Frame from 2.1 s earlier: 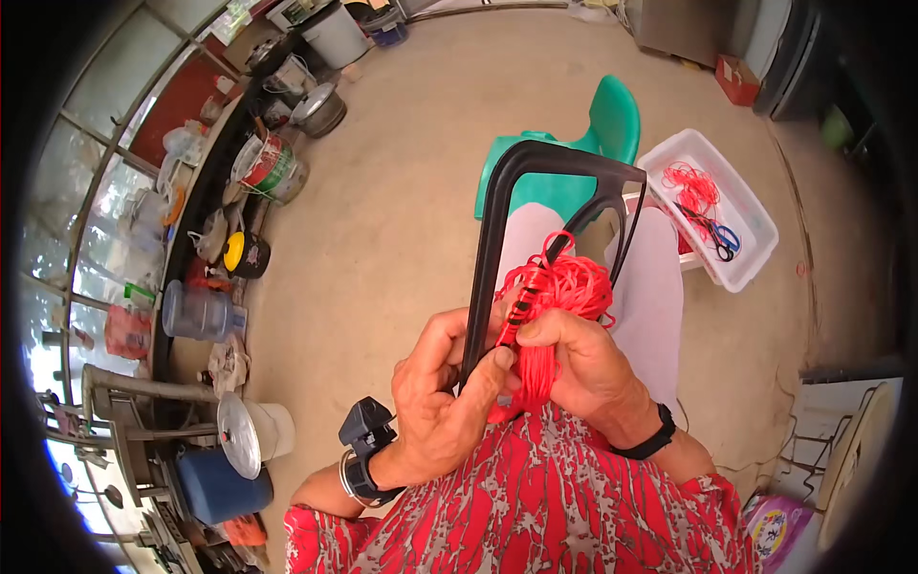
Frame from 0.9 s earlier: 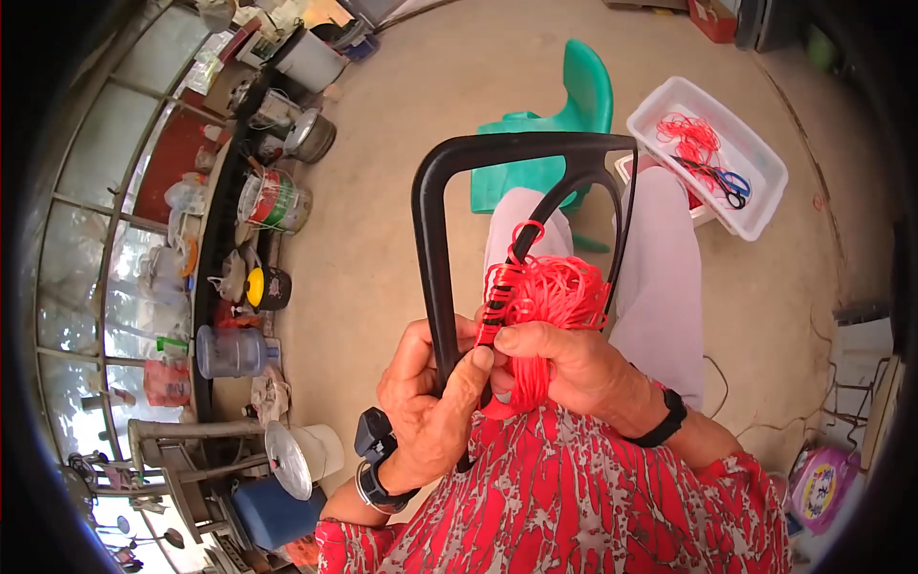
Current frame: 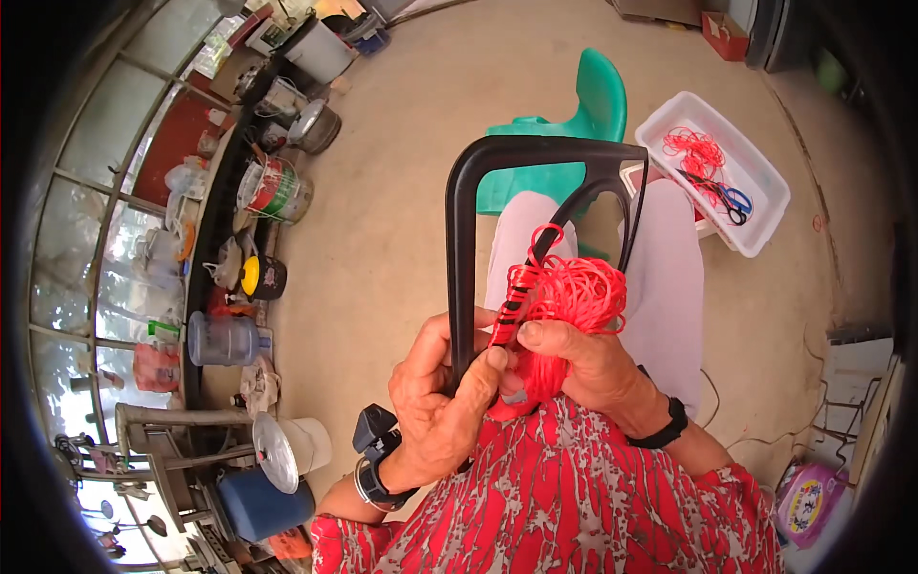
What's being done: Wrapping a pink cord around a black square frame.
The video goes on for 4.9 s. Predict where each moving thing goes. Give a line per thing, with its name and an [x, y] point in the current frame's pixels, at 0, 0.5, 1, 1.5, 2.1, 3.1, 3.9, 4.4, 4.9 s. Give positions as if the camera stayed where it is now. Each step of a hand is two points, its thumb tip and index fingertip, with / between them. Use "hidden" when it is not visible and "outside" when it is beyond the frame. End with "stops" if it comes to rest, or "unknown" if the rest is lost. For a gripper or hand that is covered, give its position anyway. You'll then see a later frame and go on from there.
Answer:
black square plastic frame: [538, 254] [542, 226] [584, 255] [570, 278] [570, 282] [566, 287] [557, 288] [548, 279] [543, 276]
bundle of pink cord: [575, 300] [633, 247] [700, 286] [675, 286] [661, 286] [637, 264] [626, 239] [656, 243] [668, 293]
left hand: [497, 354]/[491, 323] [518, 339]/[503, 287] [620, 407]/[613, 346] [608, 351]/[616, 345] [600, 351]/[605, 346] [581, 337]/[590, 326] [560, 322]/[591, 306] [548, 299]/[569, 285] [554, 293]/[579, 260]
right hand: [530, 324]/[509, 334] [581, 244]/[554, 254] [648, 298]/[630, 281] [639, 303]/[621, 294] [614, 303]/[604, 289] [590, 277]/[574, 281] [575, 254]/[564, 270] [603, 253]/[582, 254] [575, 307]/[580, 295]

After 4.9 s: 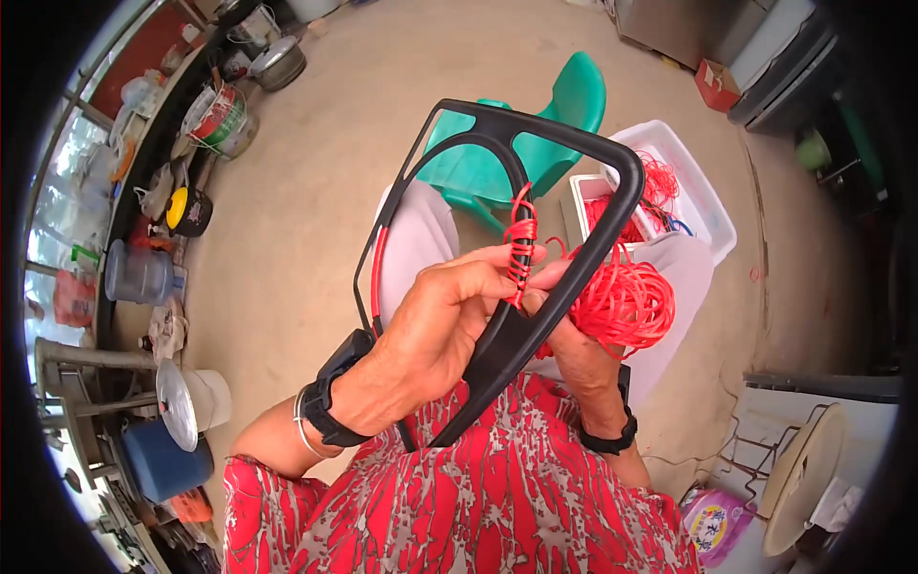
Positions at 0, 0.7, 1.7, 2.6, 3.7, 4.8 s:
black square plastic frame: [499, 258] [503, 264] [504, 269] [505, 275] [421, 208] [461, 219]
bundle of pink cord: [624, 303] [614, 353] [625, 321] [632, 308] [577, 254] [582, 261]
left hand: [511, 278]/[538, 251] [520, 297]/[550, 268] [524, 296]/[544, 266] [529, 310]/[538, 275] [395, 240]/[431, 241] [405, 268]/[458, 226]
right hand: [526, 297]/[532, 286] [528, 327]/[550, 290] [539, 307]/[551, 309] [551, 297]/[552, 286] [511, 251]/[485, 246] [452, 280]/[459, 280]

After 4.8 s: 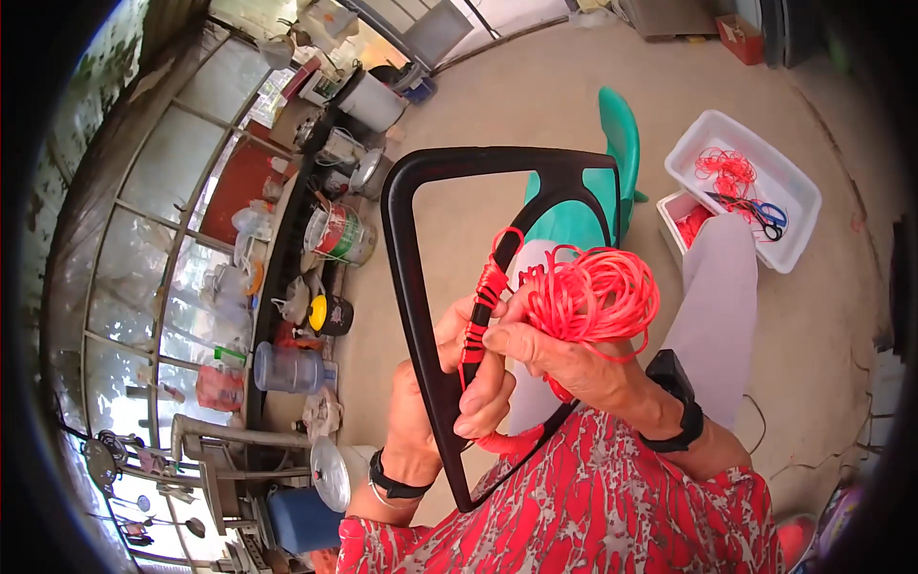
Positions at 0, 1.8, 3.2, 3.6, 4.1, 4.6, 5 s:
bundle of pink cord: [592, 298] [592, 313] [596, 337] [601, 335] [601, 338] [611, 314] [614, 321]
left hand: [464, 334]/[494, 299] [457, 343]/[487, 343] [466, 340]/[504, 339] stops
right hand: [489, 337]/[502, 335] [521, 342]/[519, 338] [516, 365]/[499, 348] [519, 361]/[510, 345] [514, 366]/[499, 346] [535, 333]/[529, 324] [528, 340]/[519, 321]

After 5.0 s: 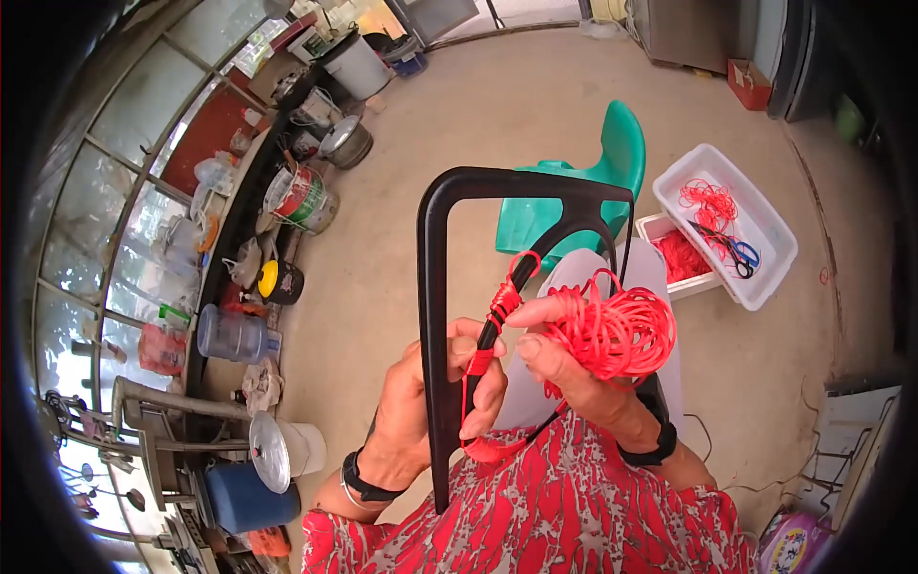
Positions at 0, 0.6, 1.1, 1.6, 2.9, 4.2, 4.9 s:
bundle of pink cord: [612, 333] [605, 351] [639, 324] [635, 314] [622, 309] [636, 306] [594, 317]
left hand: [458, 337]/[496, 342] [461, 338]/[493, 342] [467, 334]/[494, 354] [470, 339]/[498, 355] [466, 337]/[494, 354] [470, 346]/[497, 327] [461, 335]/[484, 328]
right hand: [525, 342]/[515, 321] [511, 368]/[495, 352] [546, 324]/[541, 295] [552, 310]/[546, 292] [514, 329]/[502, 305] [519, 311]/[511, 304] [507, 330]/[508, 327]

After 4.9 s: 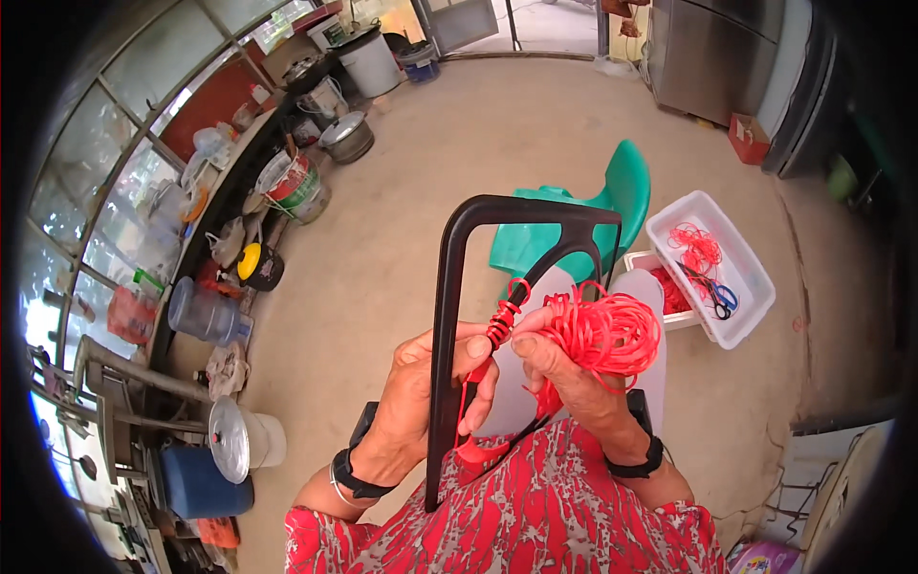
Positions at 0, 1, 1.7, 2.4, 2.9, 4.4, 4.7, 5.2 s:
black square plastic frame: [509, 316] [506, 326] [508, 330] [504, 328] [502, 327] [482, 322] stops
bundle of pink cord: [602, 334] [561, 315] [569, 323] [580, 322] [597, 337] [564, 339] [567, 337] [574, 337]
left hand: [480, 338]/[498, 334] [466, 333]/[496, 371] [470, 342]/[504, 386] [468, 331]/[491, 368] [471, 335]/[485, 354] [442, 364]/[442, 363] [434, 356]/[434, 362] [445, 344]/[467, 353]
right hand: [521, 338]/[520, 337] [486, 362]/[475, 370] [526, 347]/[523, 358] [511, 344]/[508, 353] [506, 354]/[510, 350] [477, 365]/[481, 365] [483, 364]/[488, 368] [482, 359]/[484, 355]

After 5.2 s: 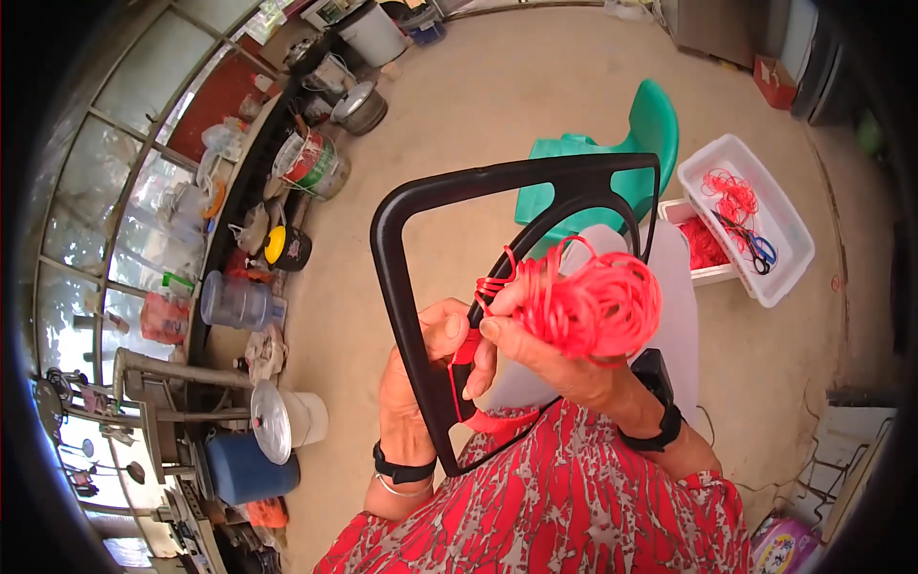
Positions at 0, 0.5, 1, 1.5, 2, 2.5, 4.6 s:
black square plastic frame: [499, 290] [511, 292] [502, 286] [507, 286] [512, 291] [511, 288] [528, 300]
bundle of pink cord: [594, 304] [624, 292] [577, 278] [579, 269] [599, 298] [628, 308] [633, 329]
left hand: [452, 317]/[478, 325] [465, 311]/[502, 327] [451, 311]/[489, 333] [463, 305]/[491, 344] [458, 308]/[489, 344] [466, 302]/[492, 341] [480, 295]/[520, 340]
right hand: [491, 333]/[493, 327] [544, 298]/[536, 293] [512, 299]/[501, 309] [510, 291]/[508, 306] [521, 313]/[519, 328] [529, 305]/[533, 308] [510, 325]/[517, 315]

